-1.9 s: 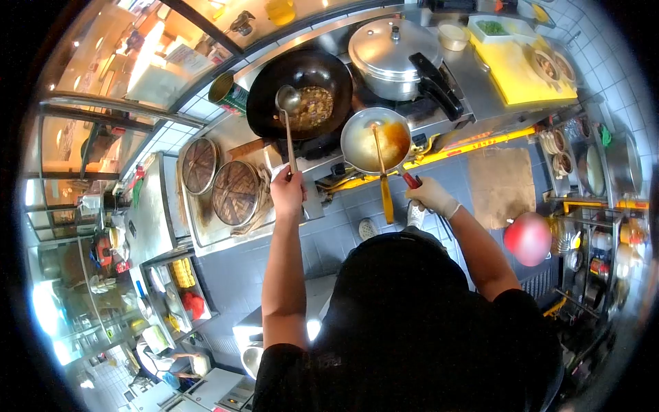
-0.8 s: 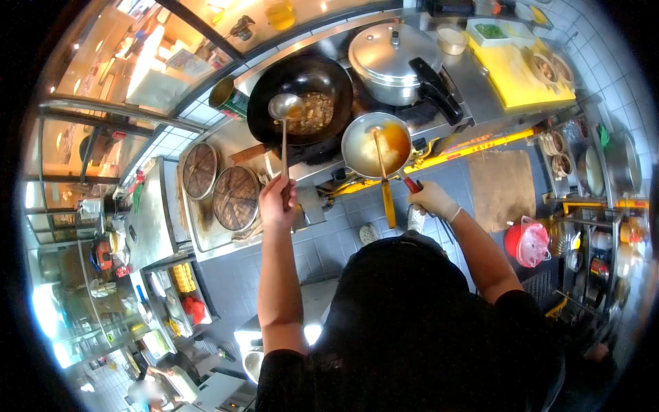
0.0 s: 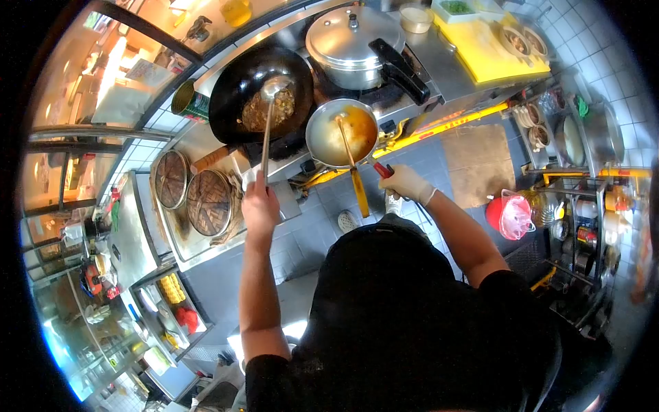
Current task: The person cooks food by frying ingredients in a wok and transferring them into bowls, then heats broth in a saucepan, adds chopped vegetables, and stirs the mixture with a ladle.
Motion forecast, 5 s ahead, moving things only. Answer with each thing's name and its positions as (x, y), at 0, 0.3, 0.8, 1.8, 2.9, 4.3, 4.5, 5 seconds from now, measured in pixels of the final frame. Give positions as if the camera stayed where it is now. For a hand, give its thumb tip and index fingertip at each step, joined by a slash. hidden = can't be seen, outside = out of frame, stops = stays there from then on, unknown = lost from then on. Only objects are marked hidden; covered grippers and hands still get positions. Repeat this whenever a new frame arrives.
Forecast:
black wok with wooden handle: (262, 96) (262, 96) (262, 97) (252, 166) (272, 247) (336, 180) (332, 172) hidden
steel ladle with wooden handle: (268, 129) (261, 130) (259, 137) (308, 167) (326, 249) (345, 198) (340, 185) (343, 170)
saucepan with red handle: (342, 134) (342, 134) (342, 133) (356, 134) (265, 107) stops
ladle with yellow handle: (351, 163) (352, 164) (352, 163) (372, 165) (269, 129) stops
black chopsticks: (423, 212) (423, 211) (424, 212) (446, 199) (346, 161) (406, 204) (393, 190) (418, 193)
left hand: (268, 190)/(261, 171) (257, 178)/(252, 160) (225, 162)/(218, 158) (239, 271)/(237, 273) (286, 343)/(284, 343) (348, 229)/(345, 231) (343, 210)/(340, 213) (329, 176)/(327, 179)
right hand: (379, 184)/(385, 185) (380, 184)/(385, 184) (380, 184)/(385, 184) (403, 178)/(407, 179) (293, 142)/(299, 142) (369, 210)/(369, 206) (360, 194)/(359, 189) (439, 205)/(445, 207)

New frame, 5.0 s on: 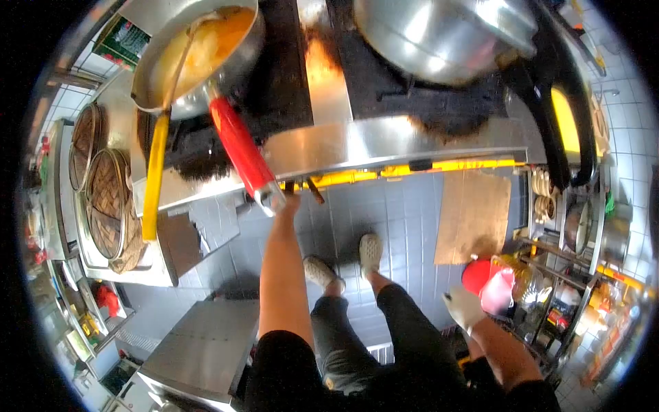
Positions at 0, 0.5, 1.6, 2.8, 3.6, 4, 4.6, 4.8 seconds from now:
ladle with yellow handle: (167, 108) (167, 108) (167, 108) (104, 120) (107, 28) (133, 4) (135, 7) (150, 15)
black chopsticks: (437, 297) (493, 334) (443, 366) (369, 41) hidden (625, 310) (636, 299) (638, 305)
left hand: (291, 194)/(287, 197) (309, 268)/(271, 248) (185, 223)/(163, 202) (87, 263)/(67, 216) unknown
right hand: (445, 297)/(451, 299) (487, 334)/(488, 319) (430, 367)/(425, 326) (317, 57)/(316, 48) unknown

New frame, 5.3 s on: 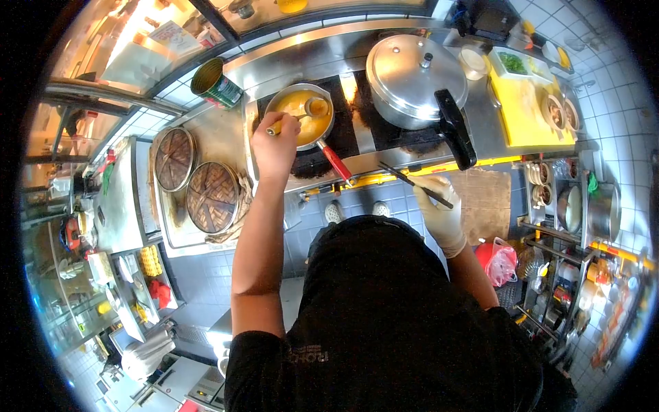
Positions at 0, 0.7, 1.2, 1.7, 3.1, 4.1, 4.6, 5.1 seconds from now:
ladle with yellow handle: (298, 117) (283, 156) (280, 158) (281, 157) (283, 157) (287, 149) (293, 135) (290, 144)
black chopsticks: (416, 185) (360, 134) (340, 140) (339, 137) (343, 137) (468, 153) (563, 284) (577, 186)
left hand: (289, 117)/(290, 118) (266, 165)/(271, 164) (262, 168)/(267, 166) (262, 168)/(268, 166) (265, 170)/(270, 168) (260, 161)/(259, 155) (264, 145)/(261, 142) (267, 152)/(272, 150)
right hand: (418, 189)/(417, 179) (365, 136)/(362, 128) (339, 141)/(335, 135) (341, 139)/(337, 132) (345, 138)/(342, 128) (463, 159)/(462, 141) (564, 281)/(559, 287) (587, 202)/(591, 187)

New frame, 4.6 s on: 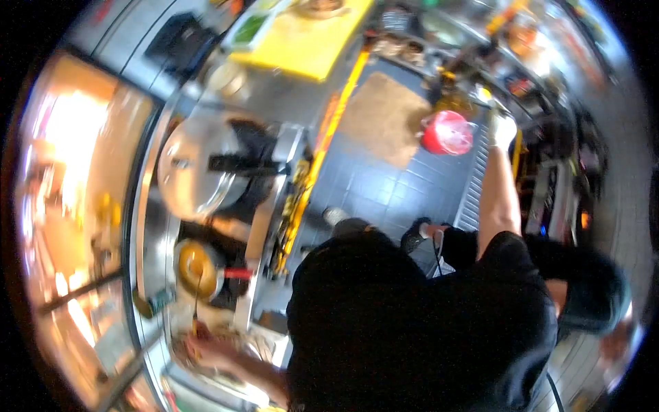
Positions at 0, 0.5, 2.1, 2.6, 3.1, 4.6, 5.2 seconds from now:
ladle with yellow handle: (196, 304) (194, 318) (201, 336) (204, 316) (213, 298) (213, 273) (218, 242)
black chopsticks: (496, 104) (316, 92) (193, 280) (395, 126) (507, 93) (326, 32) hidden
left hand: (191, 333)/(190, 329) (195, 335)/(196, 329) (207, 347)/(205, 342) (203, 334)/(200, 328) (215, 307)/(211, 306) (245, 269)/(232, 267) (327, 227)/(306, 226)
right hand: (494, 102)/(498, 109) (341, 88)/(330, 62) (199, 277)/(190, 273) (409, 142)/(406, 121) (505, 95)/(505, 95) (353, 50)/(327, 42) outside

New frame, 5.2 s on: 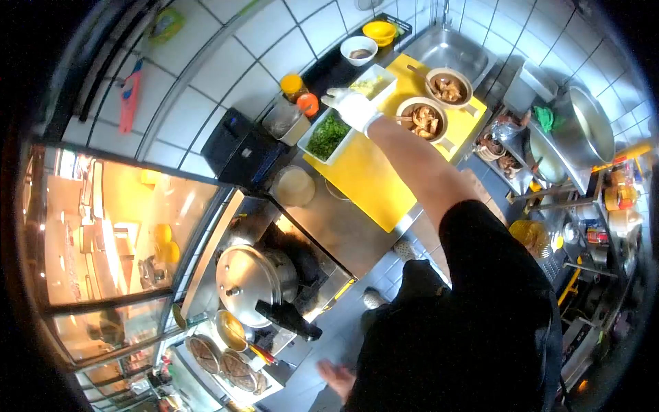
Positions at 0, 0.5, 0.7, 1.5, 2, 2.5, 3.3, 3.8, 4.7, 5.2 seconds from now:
left hand: (334, 365)/(319, 362) (369, 327)/(367, 320) (385, 317)/(382, 313) (479, 321)/(472, 318) (469, 296)/(470, 286) (474, 288)/(474, 279) (480, 286)/(482, 278) (476, 296)/(474, 287) (313, 173)/(304, 162) (175, 39)/(177, 31)
right hand: (336, 107)/(325, 101) (425, 240)/(424, 217) (457, 309)/(458, 300) (499, 342)/(496, 342) (482, 309)/(480, 308) (484, 293)/(482, 294) (524, 294)/(522, 295) (530, 274)/(532, 273) (540, 254)/(540, 258) (524, 260)/(525, 259)

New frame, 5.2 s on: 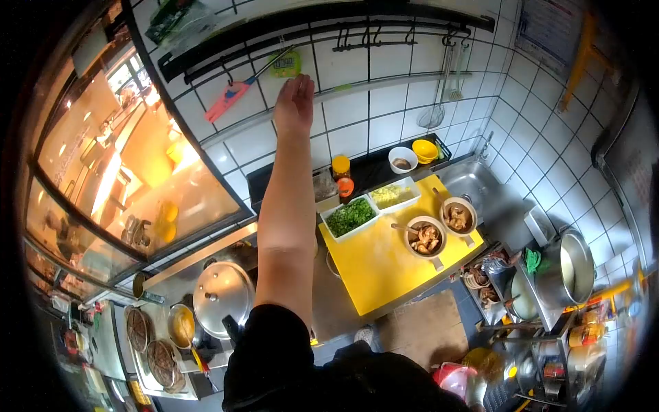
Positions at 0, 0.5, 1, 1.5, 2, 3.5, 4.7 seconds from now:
saucepan with red handle: (182, 327) (182, 327) (182, 327) (182, 327) (181, 328) (208, 311) (272, 329)
ladle with yellow handle: (193, 348) (193, 348) (193, 348) (193, 348) (187, 347) (226, 357) (279, 359)
left hand: (290, 82)/(293, 76) (289, 77)/(294, 72) (348, 356)/(350, 348) outside outside (244, 367)/(257, 364) (190, 351)/(198, 354)
right hand: (470, 375)/(471, 375) (469, 369)/(472, 366) (434, 340)/(430, 337) (269, 409)/(263, 408) (195, 361)/(195, 365) (236, 383)/(234, 392) (287, 379)/(281, 381)

